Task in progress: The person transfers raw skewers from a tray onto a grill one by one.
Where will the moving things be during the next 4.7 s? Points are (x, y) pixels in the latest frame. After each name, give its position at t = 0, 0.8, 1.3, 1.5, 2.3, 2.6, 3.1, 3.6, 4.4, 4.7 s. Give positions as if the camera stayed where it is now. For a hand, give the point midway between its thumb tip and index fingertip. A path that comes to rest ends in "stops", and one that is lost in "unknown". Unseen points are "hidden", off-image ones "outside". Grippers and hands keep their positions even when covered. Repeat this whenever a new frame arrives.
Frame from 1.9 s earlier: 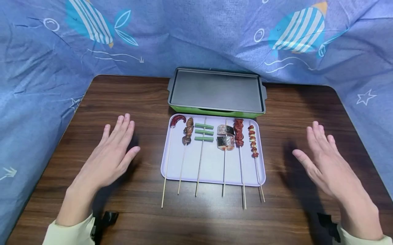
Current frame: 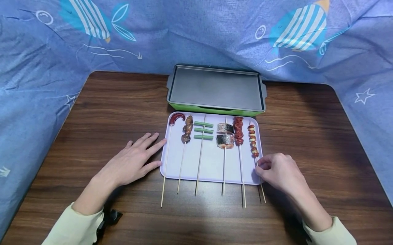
red and yellow chunk skewer: (253, 141) (265, 126) (260, 94) (258, 91) (256, 89) stops
right hand: (258, 170) (272, 159) (264, 122) (262, 116) (260, 109) (260, 110) (263, 108) (265, 128) (242, 168) (241, 169)

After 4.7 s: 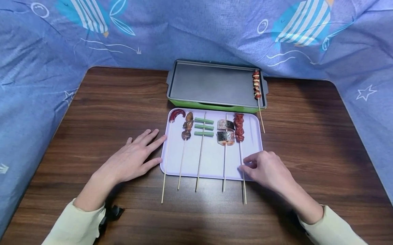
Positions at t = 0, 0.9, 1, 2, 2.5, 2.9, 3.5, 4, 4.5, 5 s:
red meat skewer: (239, 129) (239, 128) (239, 128) (242, 128) (251, 104) (255, 84) (249, 80) stops
right hand: (242, 166) (245, 166) (245, 167) (251, 171) (258, 152) (259, 129) (254, 114) (251, 111) stops

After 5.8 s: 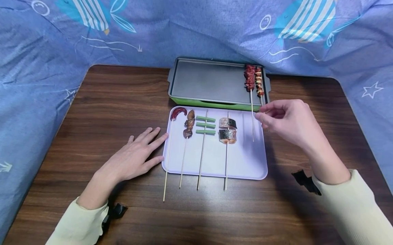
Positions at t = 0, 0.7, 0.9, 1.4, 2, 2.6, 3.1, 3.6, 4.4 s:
silver fish piece skewer: (227, 131) (227, 131) (227, 131) (227, 131) (226, 131) (225, 133) (228, 131) (230, 120) (247, 80)
right hand: (258, 114) (236, 157) (230, 159) (226, 162) (229, 162) (231, 165) (234, 167) (238, 161) (248, 118)

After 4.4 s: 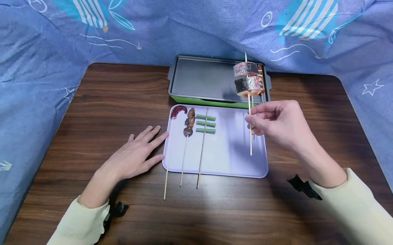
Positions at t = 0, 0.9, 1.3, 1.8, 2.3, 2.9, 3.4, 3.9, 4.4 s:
silver fish piece skewer: (247, 79) (240, 73) (236, 74) stops
right hand: (249, 117) (242, 101) (237, 98) (235, 99) (236, 99) (236, 99) (237, 99) (231, 117) (208, 148)

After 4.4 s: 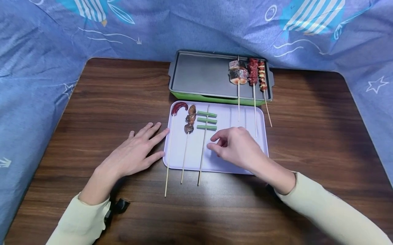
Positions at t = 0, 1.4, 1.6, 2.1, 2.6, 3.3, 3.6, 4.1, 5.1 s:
green bean skewer: (207, 121) (205, 121) (206, 121) (206, 121) (200, 110) (230, 56) (232, 59) (222, 62) (218, 68)
right hand: (209, 145) (207, 154) (209, 155) (210, 157) (209, 155) (227, 103) (228, 96) (222, 95) (216, 94)

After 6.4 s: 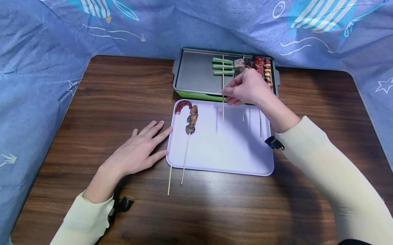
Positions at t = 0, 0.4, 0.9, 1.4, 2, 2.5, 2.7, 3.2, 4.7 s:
brown meat skewer: (192, 119) (192, 119) (192, 119) (192, 119) (193, 119) (196, 121) (194, 124) (189, 124) (207, 57)
right hand: (224, 92) (220, 106) (193, 144) (186, 152) (188, 153) (196, 154) (196, 157) (195, 166) (203, 88)

